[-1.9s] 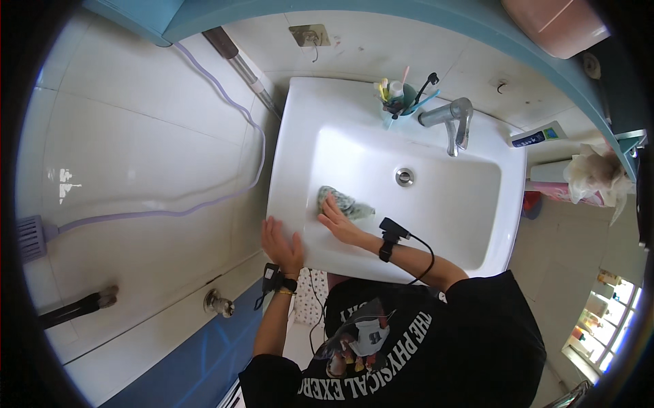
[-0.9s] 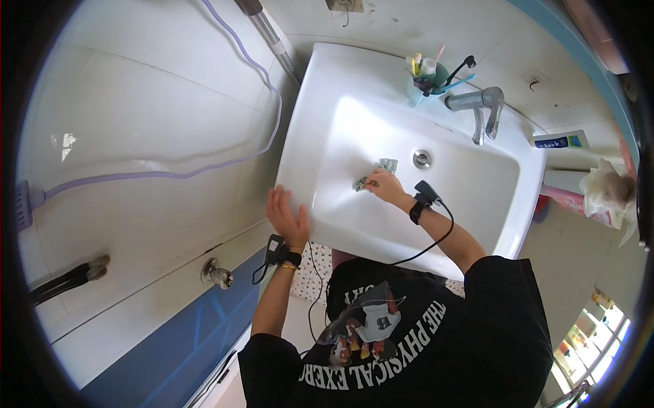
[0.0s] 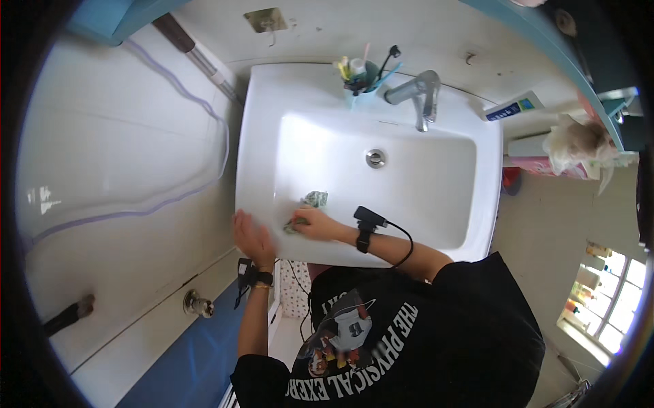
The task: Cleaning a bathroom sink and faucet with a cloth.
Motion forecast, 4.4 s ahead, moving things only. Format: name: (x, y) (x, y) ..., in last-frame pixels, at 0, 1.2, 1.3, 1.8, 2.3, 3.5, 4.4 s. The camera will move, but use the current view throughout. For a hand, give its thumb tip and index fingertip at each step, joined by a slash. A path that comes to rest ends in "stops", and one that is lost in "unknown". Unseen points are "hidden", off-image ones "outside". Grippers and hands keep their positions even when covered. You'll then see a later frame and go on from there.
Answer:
green striped cloth: (308, 209) (457, 179) (459, 154) (441, 189) (416, 166) (384, 173) (384, 173)
right hand: (296, 226)/(292, 221) (458, 198)/(456, 190) (454, 179)/(454, 165) (441, 212)/(434, 204) (420, 158)/(414, 154) (455, 131)/(446, 126) (414, 115)/(411, 116)

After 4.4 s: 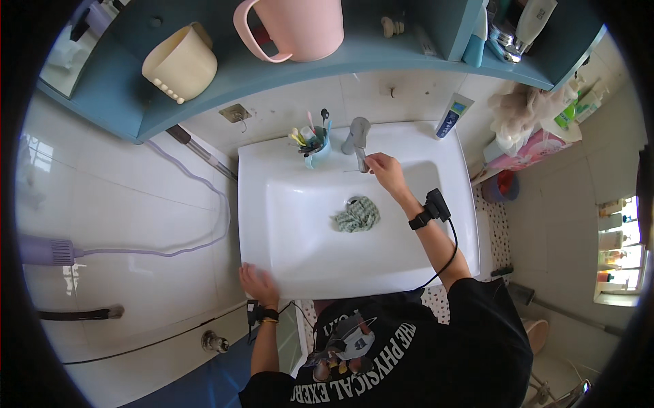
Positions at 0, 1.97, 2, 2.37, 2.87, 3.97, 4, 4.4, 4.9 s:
green striped cloth: (356, 215) (352, 210) (355, 209) (363, 197) (359, 199) (413, 171) (414, 170) (349, 191) (393, 182)
left hand: (263, 273)/(252, 266) (343, 221)/(348, 222) (344, 217)/(349, 220) (347, 203)/(364, 201) (337, 202)/(361, 201) (339, 230)/(344, 228) (339, 232)/(344, 230) (331, 237)/(337, 236) (323, 247)/(331, 247)
right hand: (367, 159)/(367, 160) (360, 204)/(354, 209) (359, 203)/(352, 208) (357, 192)/(365, 198) (351, 201)/(356, 202) (404, 176)/(411, 170) (406, 173)/(414, 166) (320, 197)/(318, 187) (370, 188)/(374, 179)

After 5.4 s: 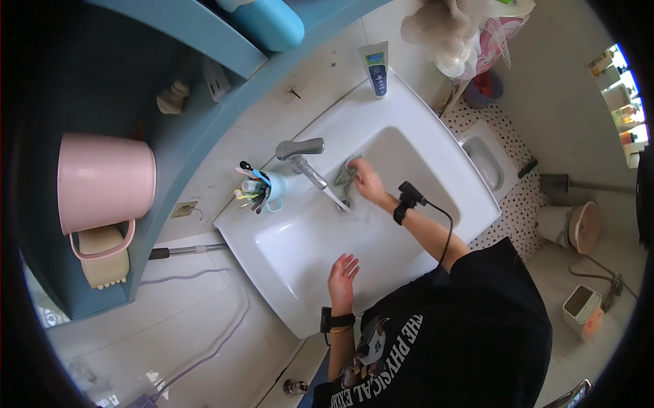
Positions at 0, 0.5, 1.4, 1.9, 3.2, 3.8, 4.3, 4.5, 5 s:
green striped cloth: (347, 175) (351, 188) (347, 209) (391, 159) (365, 184) (372, 174) (360, 188) (376, 176) (373, 223)
left hand: (337, 263)/(346, 256) (346, 261)/(355, 255) (351, 248)/(359, 242) (356, 251)/(364, 245) (353, 260)/(360, 253) stops
right hand: (356, 179)/(349, 166) (353, 182)/(353, 171) (340, 203)/(341, 197) (395, 146)/(384, 133) (373, 202)/(369, 181) (373, 190)/(375, 165) (365, 198)/(361, 176) (389, 192)/(387, 171) (382, 214)/(382, 207)

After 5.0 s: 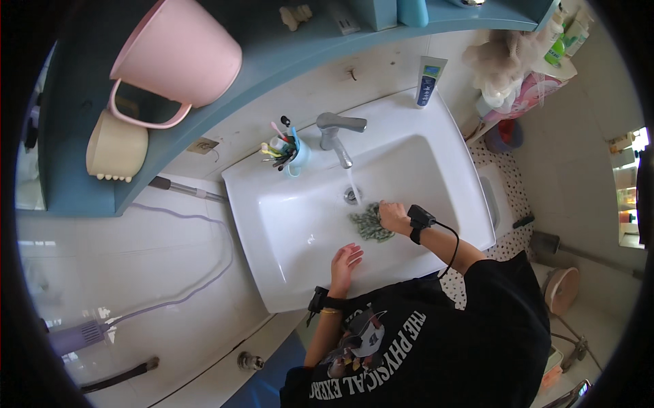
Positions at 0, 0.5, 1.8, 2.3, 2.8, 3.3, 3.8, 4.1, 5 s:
green striped cloth: (372, 222) (359, 208) (353, 206) (360, 197) (350, 199) (272, 204) (305, 201) (275, 201) (313, 198)
left hand: (347, 248)/(354, 245) (344, 241)/(352, 238) (348, 205)/(349, 196) (337, 219)/(336, 212) (345, 202)/(345, 201) (267, 209)/(264, 208) (295, 200)/(295, 199) (272, 205)/(265, 203) (327, 209)/(316, 197)
right hand: (383, 216)/(385, 209) (360, 204)/(358, 198) (359, 197)/(362, 199) (358, 194)/(358, 188) (355, 188)/(354, 181) (373, 196)/(370, 193) (378, 202)/(376, 196) (393, 197)/(391, 192) (392, 207)/(391, 205)

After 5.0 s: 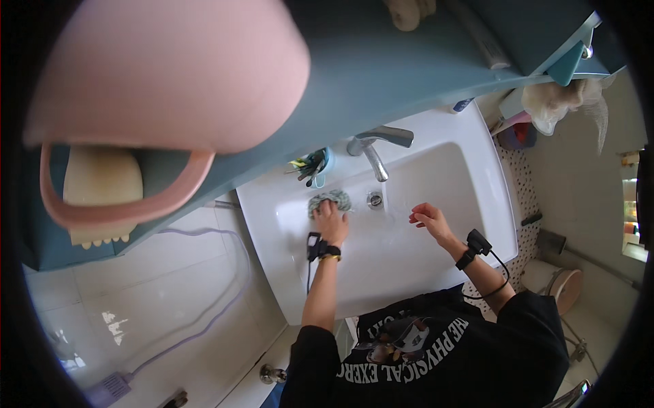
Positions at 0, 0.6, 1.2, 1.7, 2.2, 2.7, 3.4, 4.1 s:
green striped cloth: (329, 202) (371, 189) (368, 193) (385, 221) (376, 201) (376, 210) (377, 211) (382, 205)
left hand: (345, 213)/(333, 201) (379, 206)/(373, 190) (381, 212)/(373, 192) (385, 225)/(383, 220) (378, 209)/(379, 206) (367, 205)/(369, 201) (365, 202)/(372, 198) (373, 203)/(372, 196)
right hand: (416, 214)/(414, 212) (417, 215)/(413, 214) (414, 220)/(410, 219) (389, 209)/(385, 210) (379, 193)/(381, 188) (387, 200)/(387, 194) (385, 203)/(382, 195) (415, 164)/(415, 141)

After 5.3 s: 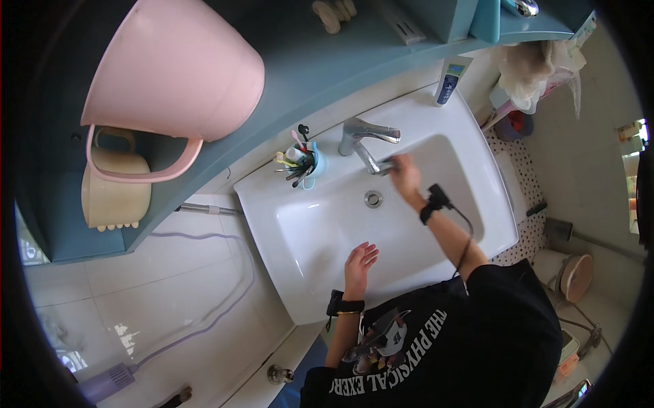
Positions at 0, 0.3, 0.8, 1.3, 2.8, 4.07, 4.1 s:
green striped cloth: (387, 166) (390, 166) (370, 179) (338, 193) (354, 187) (349, 244) (348, 243)
left hand: (361, 249)/(368, 243) (360, 252)/(367, 247) (356, 255)/(362, 250) (357, 258)/(363, 253) (351, 262)/(356, 256) (341, 285)/(337, 283) (341, 285)/(337, 283)
right hand: (392, 169)/(393, 161) (390, 170)/(395, 163) (381, 175)/(381, 177) (343, 187)/(344, 190) (354, 198)/(355, 191) (363, 253)/(356, 247) (362, 252)/(355, 245)

